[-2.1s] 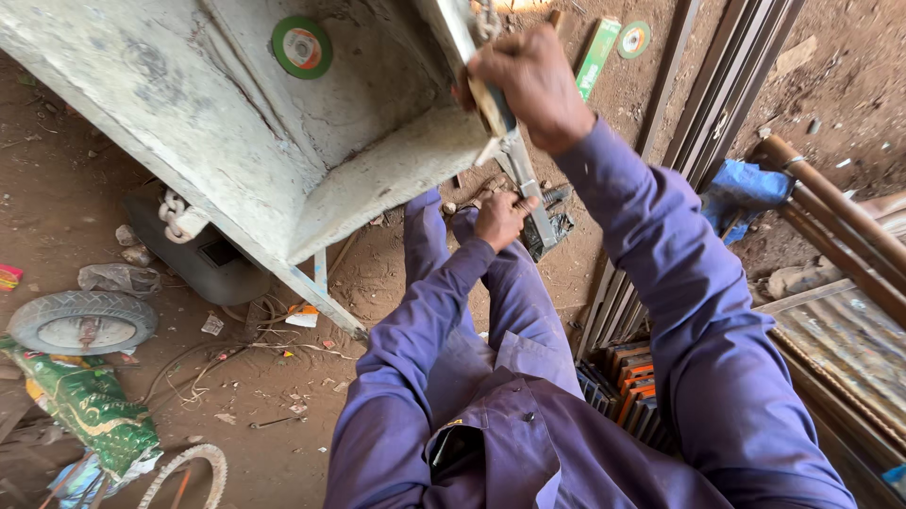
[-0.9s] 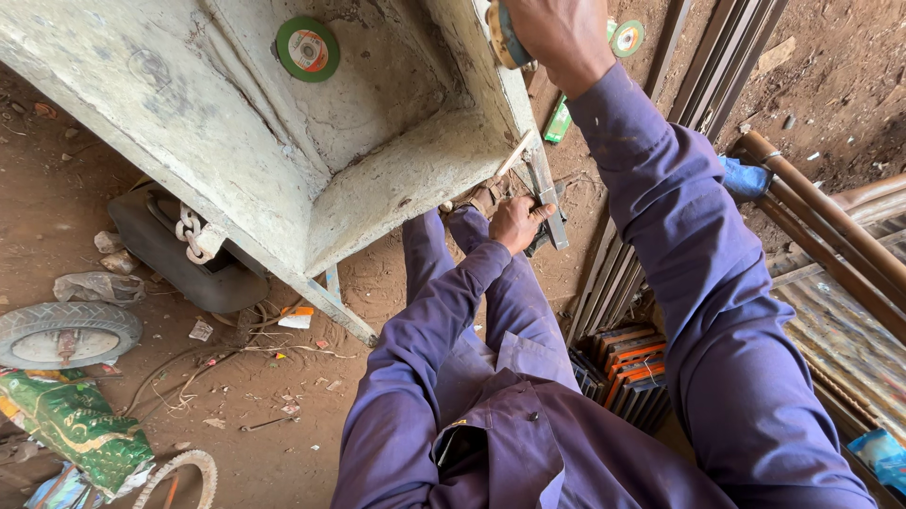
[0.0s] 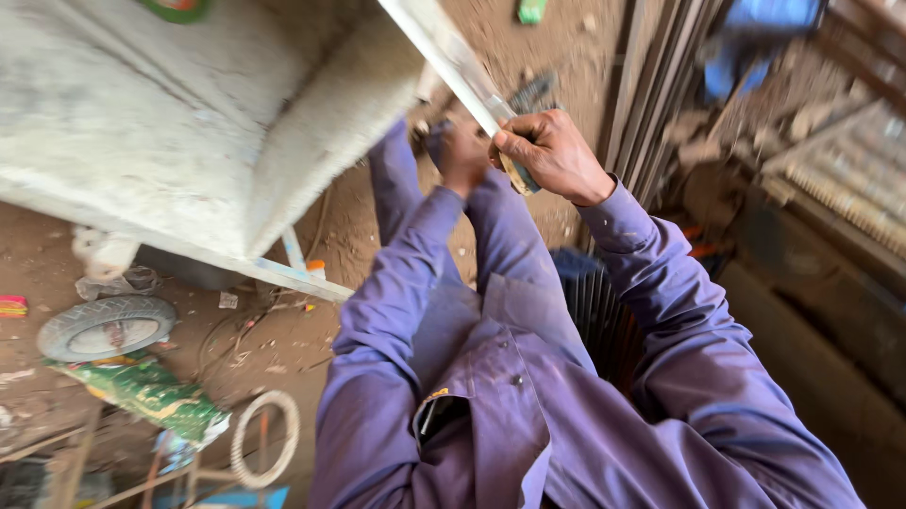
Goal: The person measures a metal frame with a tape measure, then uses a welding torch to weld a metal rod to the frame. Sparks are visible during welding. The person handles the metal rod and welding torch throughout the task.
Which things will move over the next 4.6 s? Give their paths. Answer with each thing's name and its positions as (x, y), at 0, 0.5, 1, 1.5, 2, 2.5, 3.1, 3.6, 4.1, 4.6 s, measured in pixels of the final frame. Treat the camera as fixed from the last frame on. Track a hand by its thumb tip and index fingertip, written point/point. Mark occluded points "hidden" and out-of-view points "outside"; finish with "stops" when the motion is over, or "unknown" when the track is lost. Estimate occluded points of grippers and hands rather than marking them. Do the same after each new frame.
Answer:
tape measure: (518, 171) (544, 171) (540, 171) (549, 174) (548, 174) (545, 175) (547, 177) (544, 180) (556, 179) (589, 205)
grey square metal bar: (481, 88) (457, 69) (461, 93) (480, 106) (480, 106) (479, 108) (479, 111) (487, 105) (479, 113) (486, 112)
left hand: (499, 135)/(493, 125) (467, 80)/(458, 69) (437, 71)/(430, 49) (440, 75)/(437, 58) (440, 76)/(435, 55) (439, 74)/(434, 57) (436, 77)/(431, 63) (434, 74)/(435, 62) (437, 80)/(434, 65) (452, 86)/(451, 80)
right hand: (492, 131)/(497, 153) (538, 142)/(535, 156) (531, 140)/(529, 156) (535, 144)/(533, 158) (535, 143)/(532, 155) (534, 144)/(530, 156) (534, 146)/(532, 159) (530, 149)/(527, 163) (545, 147)/(539, 160) (576, 178)/(568, 190)

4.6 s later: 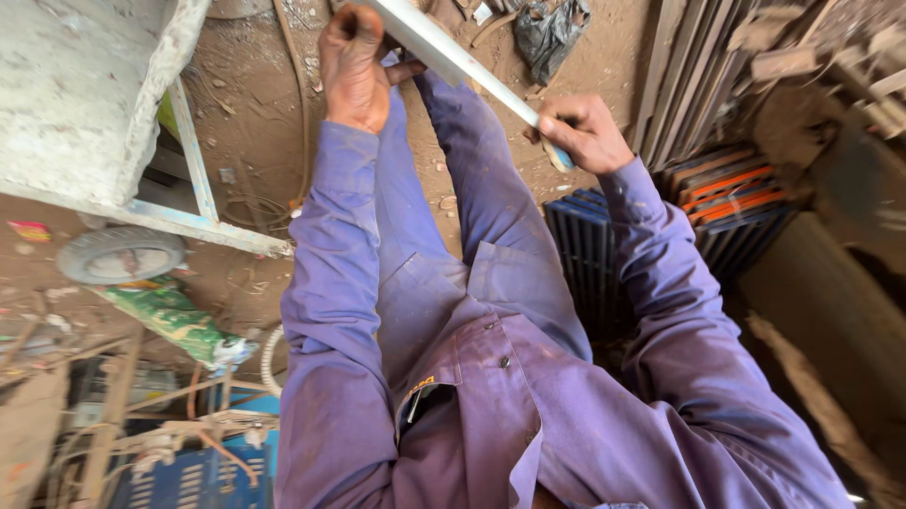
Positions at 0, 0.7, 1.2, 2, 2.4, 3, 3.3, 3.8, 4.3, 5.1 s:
tape measure: (558, 153) (546, 193) (398, 417) hidden hidden hidden hidden hidden hidden hidden
grey square metal bar: (422, 45) (442, 27) outside (439, 29) (408, 81) (411, 68) (366, 32) (399, 92) (390, 115) (456, 54)
red-tipped welding torch with cable: hidden hidden hidden hidden hidden hidden hidden (597, 27) (575, 1) outside
left hand: (366, 17)/(381, 8) (408, 13)/(417, 20) (470, 11)/(468, 8) (433, 47)/(436, 47) (388, 75)/(401, 76) (432, 83)/(392, 60) (402, 69)/(394, 59) (395, 68)/(358, 72) (358, 87)/(354, 117) (496, 70)/(477, 75)
right hand: (539, 121)/(537, 135) (529, 168)/(522, 162) (387, 437)/(374, 437) (401, 108)/(411, 89) (384, 52)/(399, 36) (399, 41)/(410, 26) (390, 28)/(405, 7) (570, 29)/(572, 39) outside (674, 63)/(677, 23)

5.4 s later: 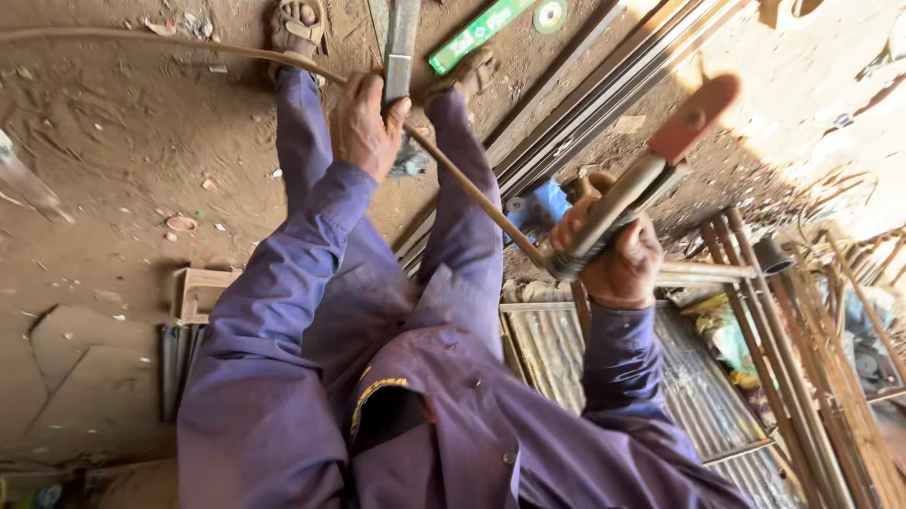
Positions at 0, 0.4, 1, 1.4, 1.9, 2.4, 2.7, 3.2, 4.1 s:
grey square metal bar: (399, 51) (398, 54) (434, 61) (414, 71) (406, 74) (402, 74) (404, 65) (408, 64) (412, 75)
red-tipped welding torch with cable: (640, 181) (620, 198) (587, 191) (574, 197) (604, 202) (604, 193) (586, 187) (601, 167) (595, 216)
left hand: (408, 98)/(384, 83) (408, 96)/(384, 78) (436, 98)/(409, 70) (419, 95)/(393, 67) (417, 91)/(390, 63) (414, 95)/(387, 65) (415, 88)/(390, 57) (420, 87)/(394, 60) (422, 97)/(395, 66)
right hand: (639, 227)/(589, 179) (590, 331)/(643, 174) (557, 299)/(615, 200) (539, 305)/(596, 215) (571, 307)/(618, 202) (573, 283)/(600, 187) (562, 274)/(588, 198) (649, 209)/(578, 200) (564, 316)/(615, 208)

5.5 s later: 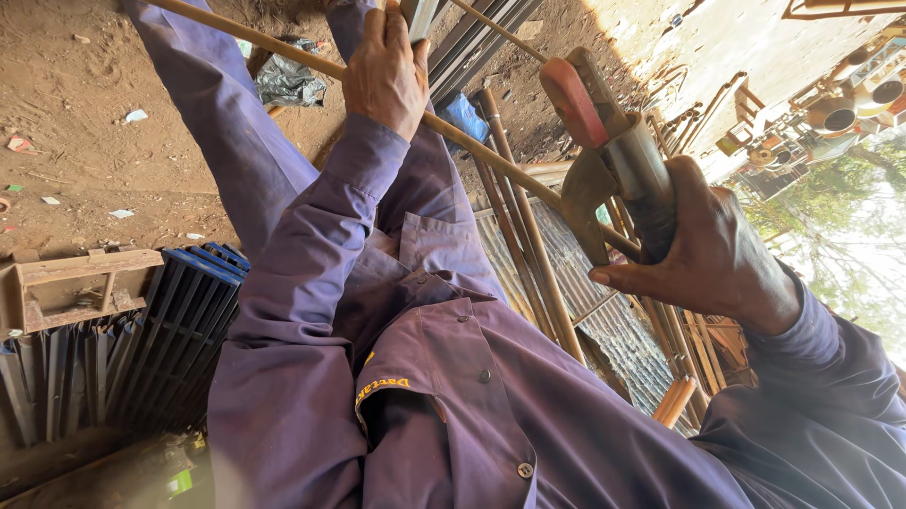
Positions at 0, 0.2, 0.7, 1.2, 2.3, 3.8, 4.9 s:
grey square metal bar: (419, 18) (424, 19) (423, 12) (423, 21) (418, 28) (391, 11) outside
red-tipped welding torch with cable: (617, 158) (616, 157) (630, 143) (612, 160) (608, 167) (648, 195) (534, 143)
left hand: (430, 40)/(395, 2) (430, 41)/outside (431, 33)/outside (434, 46)/(408, 33) (428, 49)/(402, 43) (403, 33)/outside outside
right hand: (598, 273)/(659, 192) (601, 274)/(659, 192) (612, 265)/(650, 178) (600, 272)/(659, 195) (595, 276)/(651, 203) (632, 276)/(608, 214) (522, 245)/(539, 135)

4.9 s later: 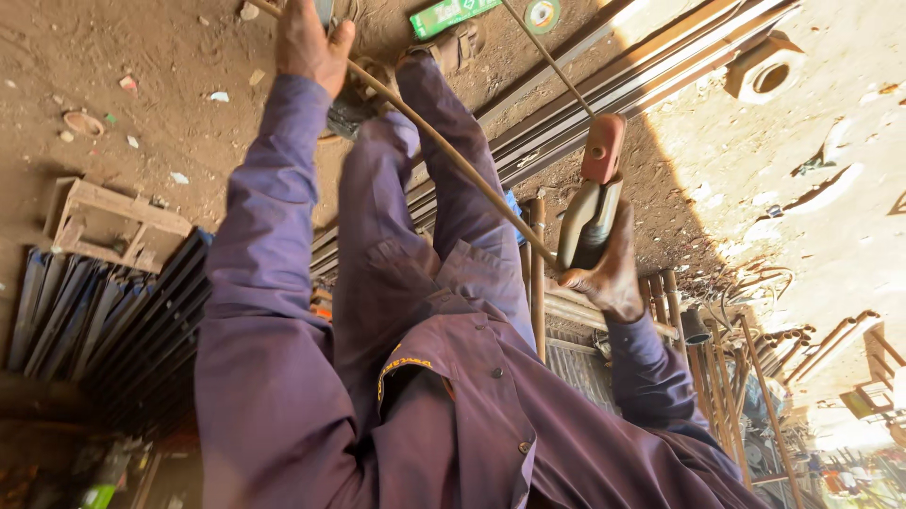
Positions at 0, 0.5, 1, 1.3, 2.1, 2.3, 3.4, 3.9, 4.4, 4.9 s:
grey square metal bar: (324, 13) (301, 42) (279, 69) (288, 98) hidden hidden (322, 41) (317, 56) (324, 54) (319, 42)
red-tipped welding torch with cable: (593, 195) (588, 100) (544, 64) (531, 72) (538, 69) (538, 69) (541, 48) (536, 64) (542, 65) (566, 71)
left hand: (348, 25)/outside outside (294, 77)/(266, 56) (299, 97)/(273, 82) (298, 95)/(282, 87) (302, 93)/(288, 86) (341, 79)/(306, 54) (332, 98)/(300, 73) (341, 98)/(299, 68) (323, 93)/(290, 65)
right hand: (571, 283)/(596, 196) (552, 201)/(584, 133) (539, 166)/(557, 75) (535, 163)/(547, 67) (543, 161)/(551, 62) (541, 161)/(555, 61) (551, 135)/(560, 29) (550, 150)/(554, 50) (554, 150)/(563, 47) (557, 159)/(572, 75)

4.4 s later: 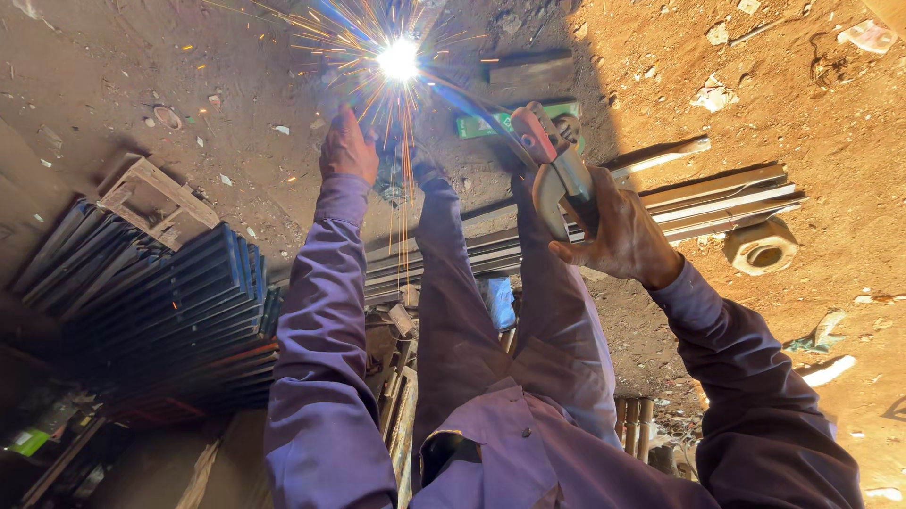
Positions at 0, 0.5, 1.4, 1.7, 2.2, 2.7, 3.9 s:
grey square metal bar: (368, 93) (367, 84) (462, 49) (460, 34) hidden hidden hidden
red-tipped welding torch with cable: (558, 173) (578, 183) (560, 245) (538, 248) (542, 257) (535, 248) (519, 195)
left hand: (371, 135)/(342, 100) (356, 127)/(334, 96) (470, 76)/(451, 52) (470, 48)/(458, 14) (378, 138)/(379, 116) (272, 16)/(264, 1) (384, 108)/(383, 98)
right hand: (550, 248)/(580, 164) (551, 257)/(582, 187) (520, 280)/(534, 254) (500, 279)/(514, 251) (506, 269)/(520, 257) (519, 244)/(520, 242) (511, 196)/(511, 194)

